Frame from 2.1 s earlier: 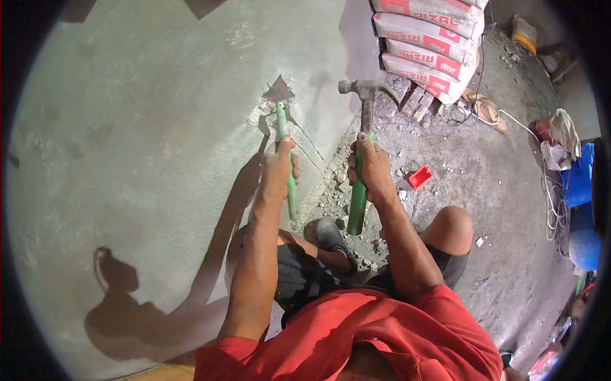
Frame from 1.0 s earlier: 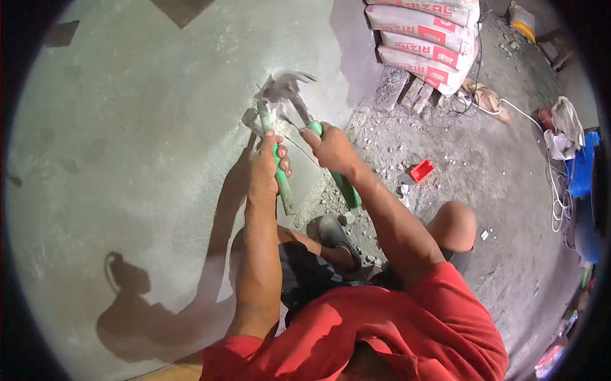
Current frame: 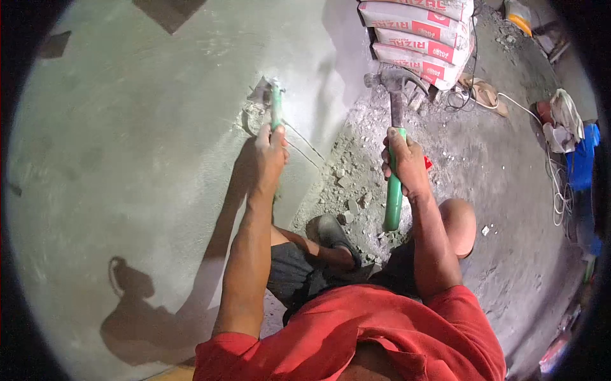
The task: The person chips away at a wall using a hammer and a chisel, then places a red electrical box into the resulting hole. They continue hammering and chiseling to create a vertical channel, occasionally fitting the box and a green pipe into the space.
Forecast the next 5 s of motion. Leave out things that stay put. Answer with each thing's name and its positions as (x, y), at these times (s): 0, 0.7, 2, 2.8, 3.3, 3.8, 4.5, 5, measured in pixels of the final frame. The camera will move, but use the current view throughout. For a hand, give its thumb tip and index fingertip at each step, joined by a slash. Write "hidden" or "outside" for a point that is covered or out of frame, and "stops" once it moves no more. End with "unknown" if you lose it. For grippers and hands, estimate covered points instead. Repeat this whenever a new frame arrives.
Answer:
claw hammer with green handle: (397, 141) (380, 137) (364, 132) (345, 134) (320, 134) (332, 124) (312, 127) (372, 191)
green pipe-handled chisel: (277, 138) (269, 134) (276, 135) (268, 130) (272, 129) (271, 130) (274, 139) (324, 190)
left hand: (282, 126)/(283, 133) (273, 120)/(266, 131) (282, 121)/(276, 132) (274, 116)/(266, 129) (277, 113)/(272, 127) (275, 110)/(273, 123) (281, 112)/(282, 127) (314, 178)/(323, 179)
right hand: (391, 128)/(387, 143) (360, 136)/(365, 140) (348, 131)/(352, 136) (321, 129)/(321, 135) (308, 133)/(310, 137) (318, 123)/(321, 131) (306, 122)/(311, 131) (355, 193)/(355, 189)

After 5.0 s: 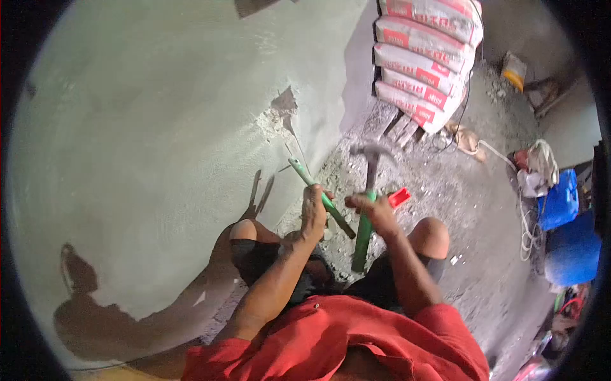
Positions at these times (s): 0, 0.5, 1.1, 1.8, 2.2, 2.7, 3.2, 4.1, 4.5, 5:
claw hammer with green handle: (368, 200) (393, 222) (395, 231) (393, 236) (354, 235) (350, 260) stops
green pipe-handled chisel: (322, 197) (384, 196) (388, 206) (388, 206) (354, 214) (339, 232) stops
red electrical box: (398, 198) (398, 198) (398, 198) (398, 198) (398, 198) (398, 198) (374, 168) (279, 114) (276, 115) (273, 115)
left hand: (316, 184)/(322, 188) (310, 364)/(350, 339) (302, 183)/(291, 168) (317, 145)/(301, 124) (323, 140)/(310, 130) (330, 194)/(324, 182) (327, 171)/(314, 161) (263, 194)/(244, 173) (271, 214)/(252, 206) (270, 214)/(253, 208)
right hand: (353, 201)/(351, 199) (375, 216)/(371, 219) (385, 219)/(378, 221) (386, 216)/(380, 221) (351, 214)/(350, 220) (388, 207)/(395, 209) (370, 177)/(369, 178) (284, 108)/(284, 121) (277, 104)/(277, 118) (276, 104)/(275, 115)

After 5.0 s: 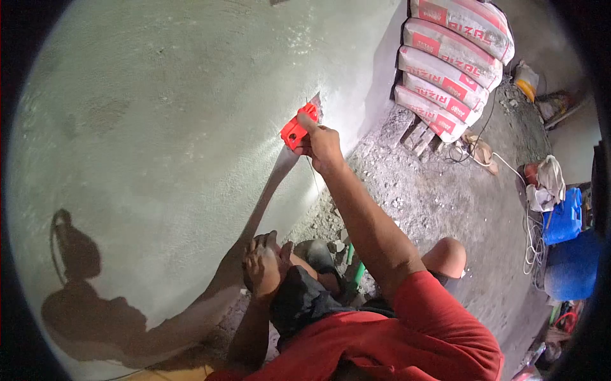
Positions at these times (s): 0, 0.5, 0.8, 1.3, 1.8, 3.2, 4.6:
claw hammer with green handle: (361, 270) (361, 270) (361, 270) (361, 270) (362, 265) (377, 168) (370, 179)
green pipe-handled chisel: (350, 252) (350, 252) (350, 252) (350, 252) (347, 246) (306, 178) (321, 198)
red electrical box: (299, 128) (302, 126) (332, 130) (431, 212) stops
left hand: (291, 240)/(271, 230) (294, 240)/(274, 230) (289, 242)/(275, 233) (351, 222)/(342, 219) (350, 247)/(349, 242) (329, 177)/(328, 183) (341, 211)/(341, 217)
right hand: (302, 113)/(298, 125) (304, 111)/(300, 125) (340, 126)/(336, 138) (393, 221)/(394, 232) (361, 248)/(366, 249) (392, 167)/(383, 175) (384, 173)/(375, 188)

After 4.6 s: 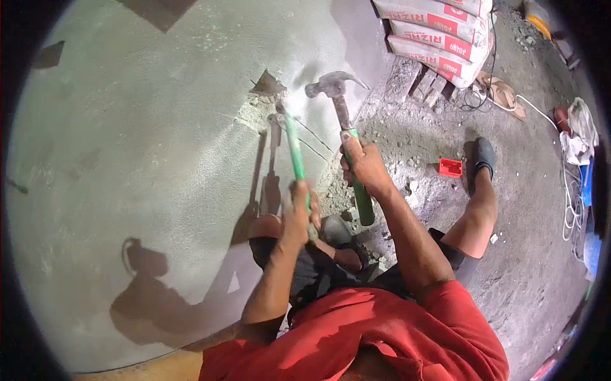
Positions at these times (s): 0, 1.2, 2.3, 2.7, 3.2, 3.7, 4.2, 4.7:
claw hammer with green handle: (350, 141) (344, 120) (318, 132) (344, 145) (338, 152) (333, 146) (344, 145) (319, 156)
green pipe-handled chisel: (298, 170) (278, 149) (277, 150) (280, 168) (266, 161) (268, 163) stops
left hand: (304, 181)/(313, 186) (275, 144)/(287, 152) (277, 150)/(289, 158) (281, 173)/(291, 179) (266, 158)/(279, 174) (312, 188)/(309, 183) (273, 166)/(282, 179) (269, 166)/(280, 178)
right hand: (343, 133)/(342, 151) (334, 115)/(332, 130) (314, 121)/(319, 137) (339, 142)/(339, 156) (317, 157)/(326, 147) (309, 145)/(320, 145) (329, 150)/(336, 149) (296, 154)/(313, 146)

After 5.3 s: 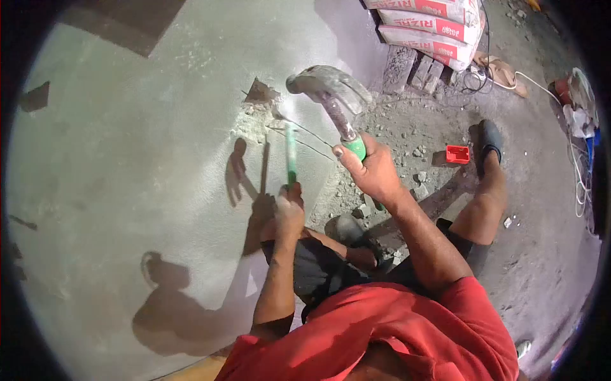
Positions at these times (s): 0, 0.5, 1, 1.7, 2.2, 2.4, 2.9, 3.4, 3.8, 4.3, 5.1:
claw hammer with green handle: (352, 141) (322, 170) (346, 159) (316, 158) (316, 159) (345, 165) (357, 116) (323, 119) (314, 131) (306, 133) (365, 157)
green pipe-handled chisel: (292, 176) (270, 175) (263, 187) (268, 181) (273, 183) (280, 164) (267, 165) (272, 167) (267, 163) (270, 163) (296, 189)
left hand: (296, 182)/(296, 187) (273, 175)/(282, 189) (267, 198)/(281, 204) (274, 185)/(281, 196) (279, 185)/(274, 191) (288, 170)/(279, 174) (272, 161)/(280, 175) (278, 163)/(287, 174) (275, 161)/(282, 171) (280, 161)/(286, 169) (301, 191)/(309, 197)
right hand: (336, 148)/(350, 148) (305, 174)/(316, 161) (330, 164)/(337, 168) (302, 165)/(316, 162) (302, 166)/(319, 160) (331, 166)/(341, 168) (345, 116)/(347, 133) (309, 120)/(313, 134) (298, 134)/(305, 138) (297, 136)/(312, 142) (356, 153)/(362, 171)

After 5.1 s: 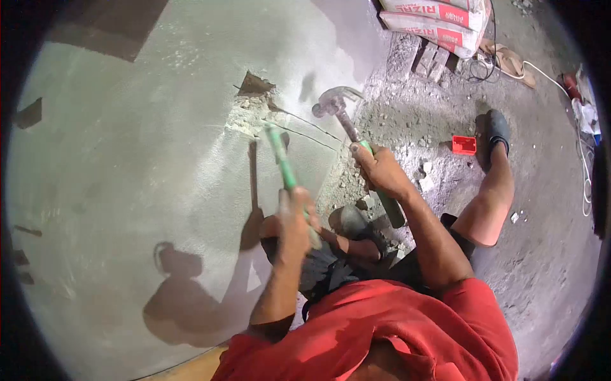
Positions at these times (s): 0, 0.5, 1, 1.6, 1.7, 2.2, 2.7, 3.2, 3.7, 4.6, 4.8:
claw hammer with green handle: (363, 150) (370, 128) (315, 162) (353, 151) (353, 143) (332, 147) (326, 157) (347, 123) (350, 118) (352, 96) (319, 135)
green pipe-handled chisel: (291, 184) (264, 174) (270, 175) (274, 166) (272, 166) (277, 162) (269, 185) (262, 171) (266, 169) (255, 170) (255, 172)
left hand: (297, 187)/(305, 192) (269, 171)/(278, 179) (272, 169)/(282, 180) (283, 159)/(283, 170) (281, 161)/(281, 171) (282, 154)/(286, 163) (271, 184)/(277, 192) (262, 162)/(270, 171) (267, 159)/(274, 170) (251, 161)/(263, 170) (255, 163)/(269, 170)
right hand: (353, 146)/(361, 165) (362, 128)/(364, 146) (304, 164)/(318, 166) (343, 141)/(343, 158) (350, 133)/(344, 152) (330, 124)/(322, 146) (319, 142)/(319, 167) (337, 114)/(333, 137) (336, 114)/(334, 133) (329, 87)/(319, 104) (308, 132)/(318, 136)

